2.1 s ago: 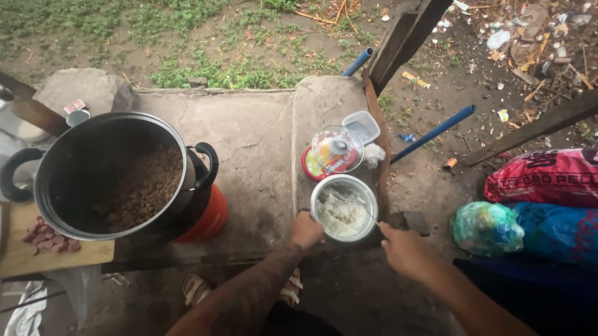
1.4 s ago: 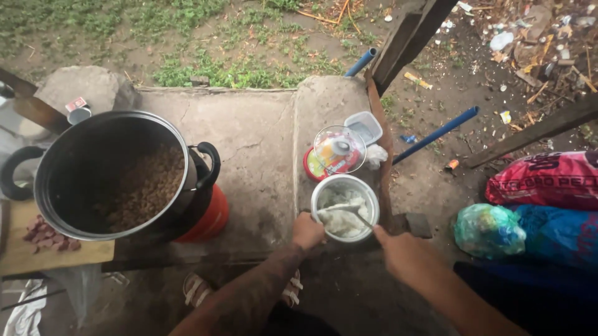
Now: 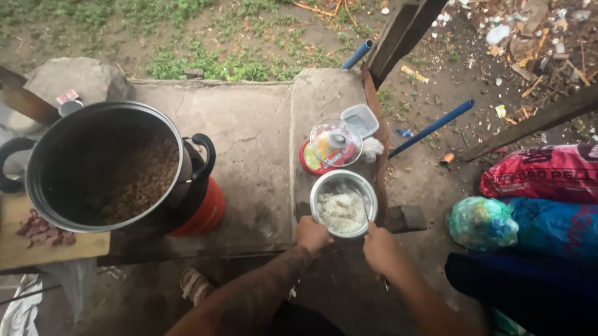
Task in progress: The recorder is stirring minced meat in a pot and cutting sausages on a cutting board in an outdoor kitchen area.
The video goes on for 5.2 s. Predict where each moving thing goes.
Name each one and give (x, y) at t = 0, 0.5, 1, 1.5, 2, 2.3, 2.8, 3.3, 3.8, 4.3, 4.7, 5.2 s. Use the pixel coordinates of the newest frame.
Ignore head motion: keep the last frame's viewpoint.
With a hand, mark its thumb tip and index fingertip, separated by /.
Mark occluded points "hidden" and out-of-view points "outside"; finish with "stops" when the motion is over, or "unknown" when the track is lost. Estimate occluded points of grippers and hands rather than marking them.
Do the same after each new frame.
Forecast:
metal slotted spatula: (368, 210) (368, 212) (352, 212) (379, 223) (370, 231) (371, 227) (365, 223) (365, 228) (363, 225) (367, 220) (357, 220) (354, 231)
left hand: (321, 227)/(329, 226) (322, 224)/(322, 222) (321, 225)/(326, 223) (318, 222)/(315, 203) (318, 222)/(317, 199) stops
right hand: (367, 236)/(368, 226) (380, 238)/(376, 223) (384, 236)/(367, 219) (410, 238)/(419, 241) (409, 259)/(392, 239) (397, 263)/(390, 242) (383, 254)/(380, 235) (393, 249)/(389, 240) (376, 259)/(375, 243) (376, 254)/(377, 237) (363, 240)/(363, 227) (377, 255)/(368, 240)

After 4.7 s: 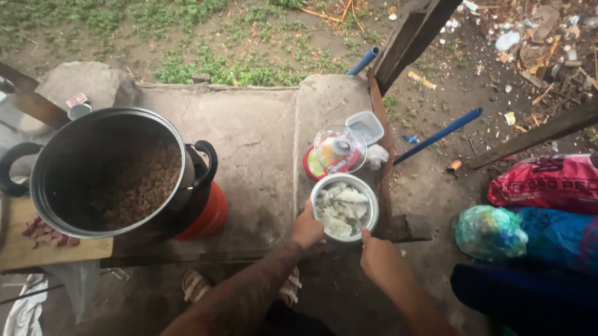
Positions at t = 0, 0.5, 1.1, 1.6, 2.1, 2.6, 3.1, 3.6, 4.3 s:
metal slotted spatula: (360, 223) (357, 234) (373, 235) (374, 230) (380, 234) (366, 232) (378, 222) (374, 211) (404, 237)
left hand: (318, 223)/(317, 198) (319, 222)/(318, 198) (319, 218)/(319, 207) (329, 216)/(326, 209) (326, 223)/(321, 217) (325, 220)/(322, 214) (309, 232)/(309, 217) (152, 206)/(164, 182) outside
right hand: (366, 244)/(365, 231) (379, 260)/(370, 244) (382, 266)/(378, 247) (382, 270)/(376, 269) (383, 272)/(376, 274) (375, 273)/(369, 277) (380, 268)/(372, 272) (364, 255)/(360, 252) (373, 274)/(367, 269)

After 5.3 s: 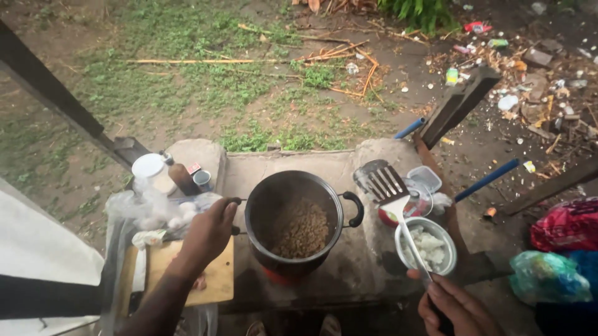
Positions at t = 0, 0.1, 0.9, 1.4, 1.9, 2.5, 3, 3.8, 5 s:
metal slotted spatula: (404, 227) (418, 224) (418, 216) (343, 256) (309, 222) (310, 229) (327, 238) (296, 234) (348, 245)
right hand: (434, 287)/(415, 276) (440, 283)/(420, 276) (444, 282)/(430, 265) (397, 293)/(379, 267) (337, 243)/(338, 241) (349, 248)/(336, 234) (369, 259)/(362, 252) (335, 252)/(320, 238) (402, 260)/(381, 250)

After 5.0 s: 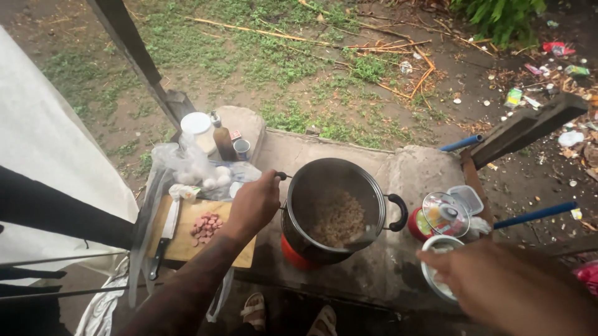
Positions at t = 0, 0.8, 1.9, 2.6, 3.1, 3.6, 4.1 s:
metal slotted spatula: (388, 245) (384, 239) (363, 217) (365, 241) (377, 256) (352, 199) (337, 217)
right hand: (445, 275)/(422, 259) (430, 281)/(412, 257) (390, 256)/(380, 232) (404, 274)/(388, 252) (431, 295)/(411, 275) (378, 235)/(367, 214) (376, 254)/(362, 233)

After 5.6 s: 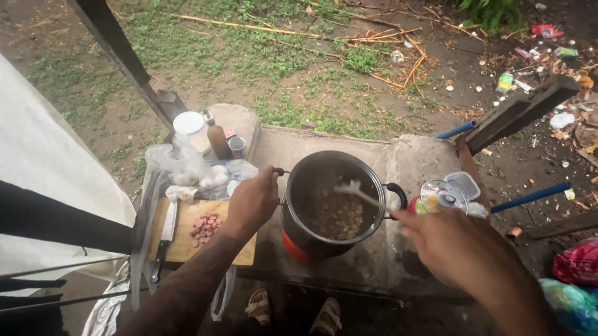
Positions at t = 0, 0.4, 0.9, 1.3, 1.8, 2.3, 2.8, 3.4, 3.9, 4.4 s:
metal slotted spatula: (367, 198) (363, 205) (375, 229) (369, 208) (409, 227) (413, 212) (416, 228) (405, 231) (343, 196) (364, 217)
right hand: (404, 236)/(396, 221) (397, 239)/(384, 220) (414, 263)/(401, 247) (410, 237)/(400, 219) (488, 283)/(464, 250) (492, 279)/(472, 244) (497, 283)/(475, 253) (478, 285)/(457, 252) (369, 230)/(361, 210) (413, 257)/(399, 237)

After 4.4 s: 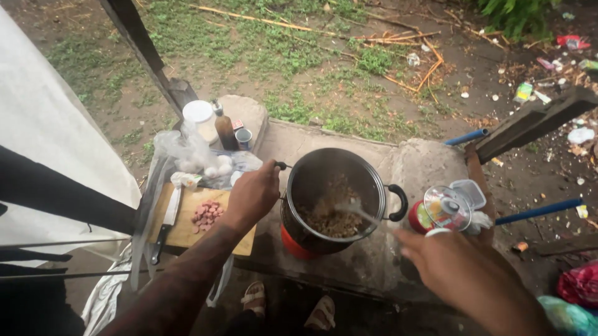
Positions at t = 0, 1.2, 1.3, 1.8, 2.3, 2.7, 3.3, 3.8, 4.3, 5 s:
metal slotted spatula: (366, 217) (371, 208) (371, 217) (336, 203) (378, 222) (364, 189) (361, 191) (373, 245) (347, 187) (378, 234)
left hand: (279, 170)/(274, 172) (273, 170)/(270, 167) (271, 173)/(269, 168) (268, 183)/(264, 165) (271, 183)/(268, 167) (272, 184)/(270, 169) (277, 185)/(274, 175) (281, 183)/(277, 172) (278, 181)/(277, 171) (271, 181)/(264, 168)
right hand: (412, 260)/(400, 240) (414, 245)/(399, 226) (416, 248)/(402, 229) (382, 230)/(366, 215) (428, 250)/(407, 232) (396, 217)/(390, 208) (388, 229)/(391, 223) (412, 277)/(403, 256) (374, 223)/(371, 204) (419, 265)/(407, 247)

